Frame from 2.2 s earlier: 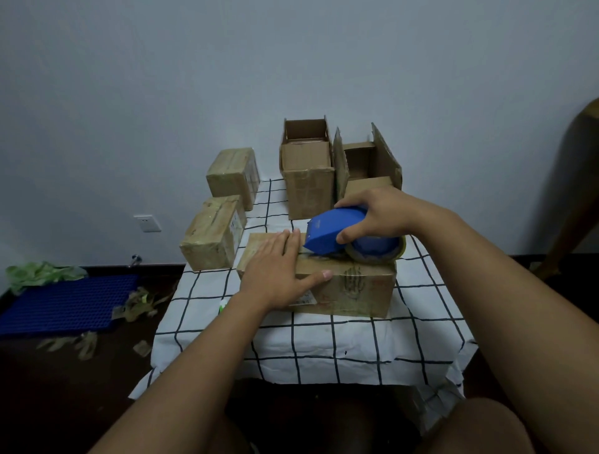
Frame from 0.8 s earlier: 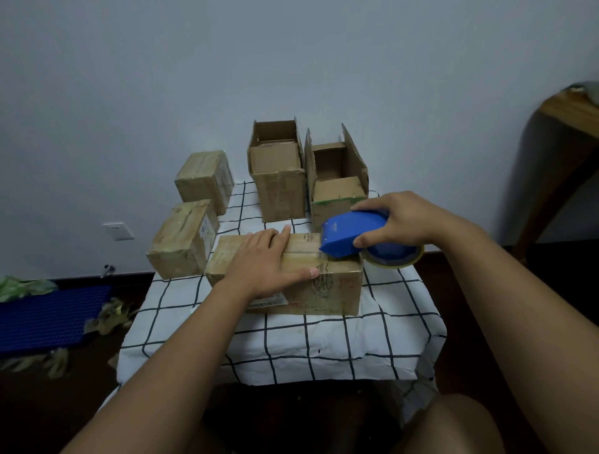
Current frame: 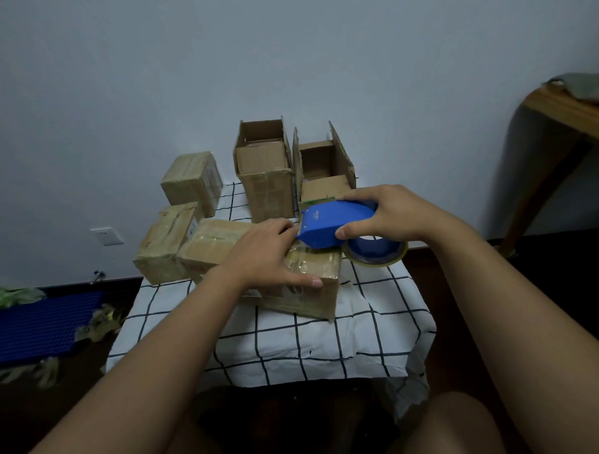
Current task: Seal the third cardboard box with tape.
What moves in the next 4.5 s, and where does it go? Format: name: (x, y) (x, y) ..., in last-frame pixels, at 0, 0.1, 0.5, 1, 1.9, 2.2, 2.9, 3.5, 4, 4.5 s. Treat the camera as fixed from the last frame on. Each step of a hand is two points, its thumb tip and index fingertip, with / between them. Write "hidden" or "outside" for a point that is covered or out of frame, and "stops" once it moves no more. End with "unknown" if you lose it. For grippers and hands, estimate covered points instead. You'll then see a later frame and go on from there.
blue tape dispenser with tape roll: (350, 230) (341, 235) (337, 247) (367, 253) (369, 264) (374, 265) (388, 274) (374, 268) (381, 271) (381, 254)
long cardboard box with white label: (262, 267) (255, 271) (253, 283) stops
left hand: (321, 280)/(306, 231) (311, 282)/(300, 231) (307, 288)/(296, 241) (304, 290)/(295, 232) (339, 297)/(322, 236) (338, 289)/(323, 234) (349, 304)/(336, 252) (349, 298)/(333, 259) (348, 294)/(337, 271) (346, 295)/(336, 270)
right hand: (337, 228)/(335, 195) (326, 232)/(325, 199) (319, 246)/(320, 215) (352, 252)/(351, 218) (353, 265)/(353, 229) (362, 267)/(362, 231) (368, 279)/(365, 241) (353, 275)/(355, 248) (369, 280)/(378, 247) (360, 252)/(383, 224)

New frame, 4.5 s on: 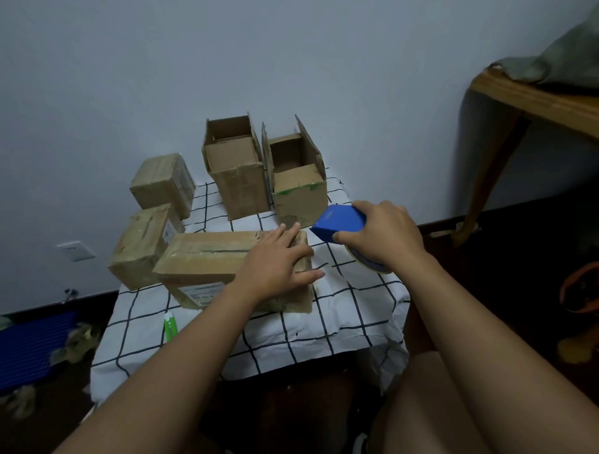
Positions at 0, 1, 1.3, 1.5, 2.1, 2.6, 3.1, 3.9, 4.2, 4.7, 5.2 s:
blue tape dispenser with tape roll: (352, 232) (273, 211) (270, 212) (262, 215) (184, 222) (230, 220) (263, 220) (231, 218) (305, 199) (336, 194) (325, 207)
long cardboard box with white label: (235, 270) (229, 273) (233, 273) (252, 271) (257, 270) (258, 269) (259, 268) (257, 269) (258, 265) (253, 267) (236, 268)
left hand: (324, 272)/(312, 252) (276, 284)/(263, 235) (220, 273)/(188, 239) (233, 270)/(196, 243) (219, 285)/(192, 255) (217, 281)/(188, 264) (222, 278)/(194, 263) (218, 280)/(191, 268) (225, 282)/(187, 264) (339, 259)/(304, 245) (267, 289)/(266, 267)
right hand: (333, 232)/(352, 204) (259, 209)/(276, 176) (257, 211)/(265, 186) (248, 214)/(256, 188) (170, 226)/(183, 194) (215, 221)/(223, 190) (248, 218)/(256, 189) (218, 218)/(232, 185) (294, 205)/(305, 167) (330, 193)/(348, 163) (319, 205)/(333, 173)

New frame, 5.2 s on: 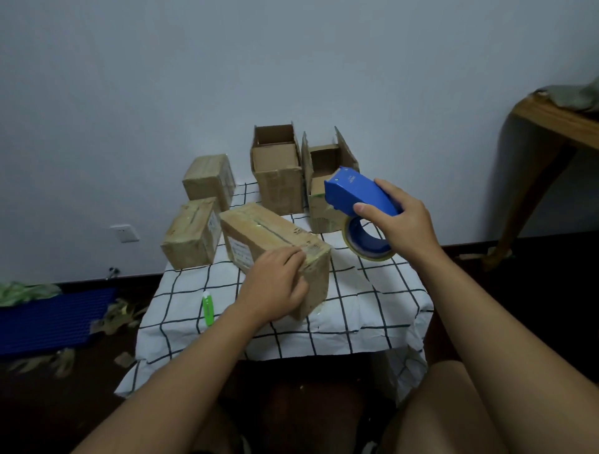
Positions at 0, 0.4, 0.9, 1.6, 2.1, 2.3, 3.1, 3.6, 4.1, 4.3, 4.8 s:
blue tape dispenser with tape roll: (362, 208) (318, 220) (292, 223) (280, 235) (297, 248) (301, 252) (328, 245) (332, 235) stops
long cardboard box with white label: (275, 256) (259, 248) stops
left hand: (301, 278)/(301, 259) (242, 278)/(255, 251) (254, 263)/(255, 256) (225, 220)/(260, 259) (252, 249)/(255, 255) (249, 249)/(250, 254) (213, 253)/(212, 253) (219, 249)/(221, 254) (234, 251)/(232, 263) (234, 251)/(231, 264) (235, 254)/(223, 257)
right hand: (358, 204)/(372, 179) (313, 217)/(326, 184) (286, 223)/(298, 190) (283, 241)/(279, 205) (298, 261)/(293, 218) (301, 268)/(300, 223) (324, 259)/(319, 218) (327, 244)/(318, 208) (328, 239)/(321, 208) (328, 241)/(321, 211) (327, 243)/(320, 213)

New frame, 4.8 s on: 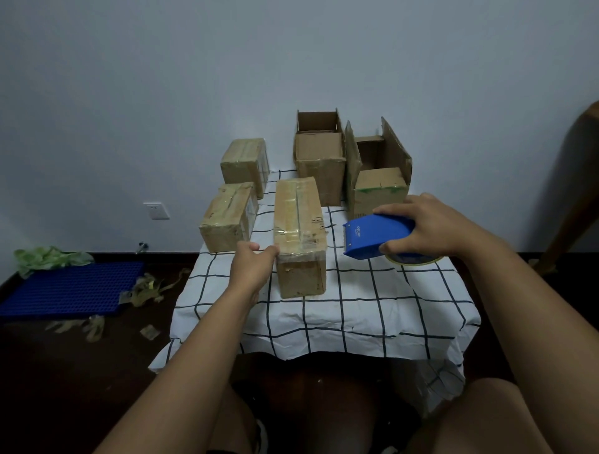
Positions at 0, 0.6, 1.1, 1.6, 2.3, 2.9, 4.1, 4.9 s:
blue tape dispenser with tape roll: (388, 238) (391, 243) (349, 248) (347, 272) (374, 222) (368, 225) (362, 224) (351, 215)
left hand: (276, 245)/(263, 247) (317, 268)/(322, 249) (316, 268)/(325, 251) (317, 272)/(327, 245) (321, 258)/(328, 246) (319, 263)/(321, 256) (316, 280)/(325, 260) (321, 260)/(316, 251)
right hand: (380, 244)/(371, 210) (386, 248)/(372, 213) (345, 259)/(342, 233) (338, 277)/(341, 247) (364, 231)/(382, 198) (356, 230)/(379, 199) (353, 223)/(374, 196) (342, 214)/(365, 187)

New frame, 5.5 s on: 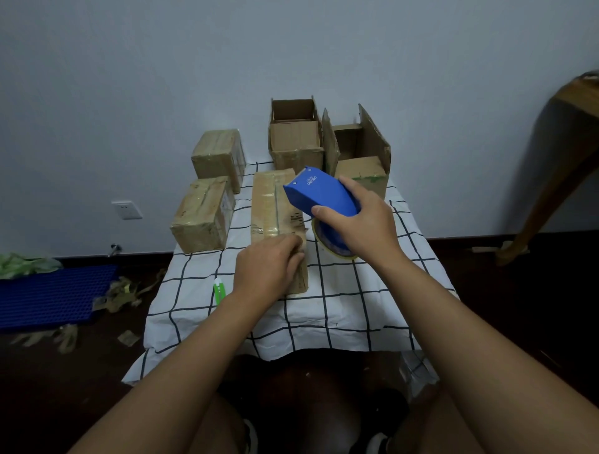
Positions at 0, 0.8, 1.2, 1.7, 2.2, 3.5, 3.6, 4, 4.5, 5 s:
blue tape dispenser with tape roll: (326, 205) (315, 191) (314, 189) (291, 189) (281, 195) stops
left hand: (301, 251)/(295, 249) (300, 247)/(298, 250) (300, 252)/(293, 252) (294, 254)/(291, 253) (267, 251)/(263, 251) (271, 261)/(259, 248) (265, 260)/(249, 240) (258, 261)/(249, 247) (249, 262)/(240, 261) (249, 260)/(249, 266)
right hand: (317, 206)/(341, 175) (306, 191)/(332, 161) (303, 189)/(330, 160) (283, 190)/(309, 163) (273, 193)/(298, 165) (277, 197)/(302, 168) (278, 197)/(303, 168) (278, 197)/(304, 168) (273, 197)/(299, 169) (273, 197)/(299, 168)

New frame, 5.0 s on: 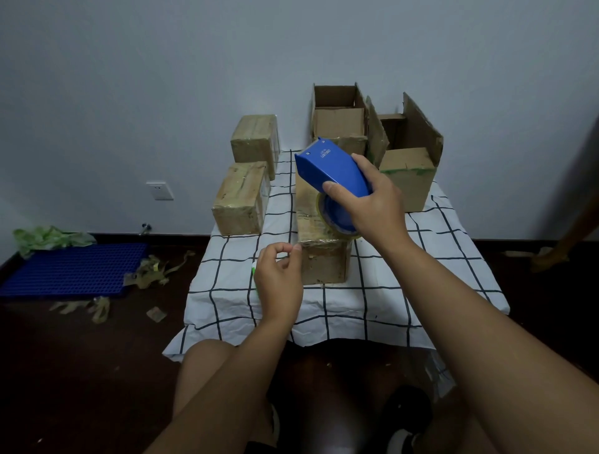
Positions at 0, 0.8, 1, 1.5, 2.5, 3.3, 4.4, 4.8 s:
blue tape dispenser with tape roll: (334, 182) (335, 182) (335, 182) (336, 183) (407, 181) (430, 168) (458, 172) (439, 178)
long cardboard box with white label: (323, 223) (323, 223) (323, 223) (323, 223) (324, 217) (334, 242) (348, 226) (350, 234)
left hand: (296, 245)/(295, 251) (304, 246)/(299, 243) (305, 244)/(293, 236) (306, 252)/(303, 249) (349, 243)/(333, 238) (318, 250)/(305, 253) (330, 228)/(347, 206) (359, 269)/(357, 231)
right hand: (329, 182)/(353, 154) (330, 182)/(353, 155) (329, 182)/(351, 155) (332, 182)/(355, 155) (406, 174)/(420, 158) (436, 156)/(451, 138) (468, 164)/(482, 145) (446, 171)/(462, 147)

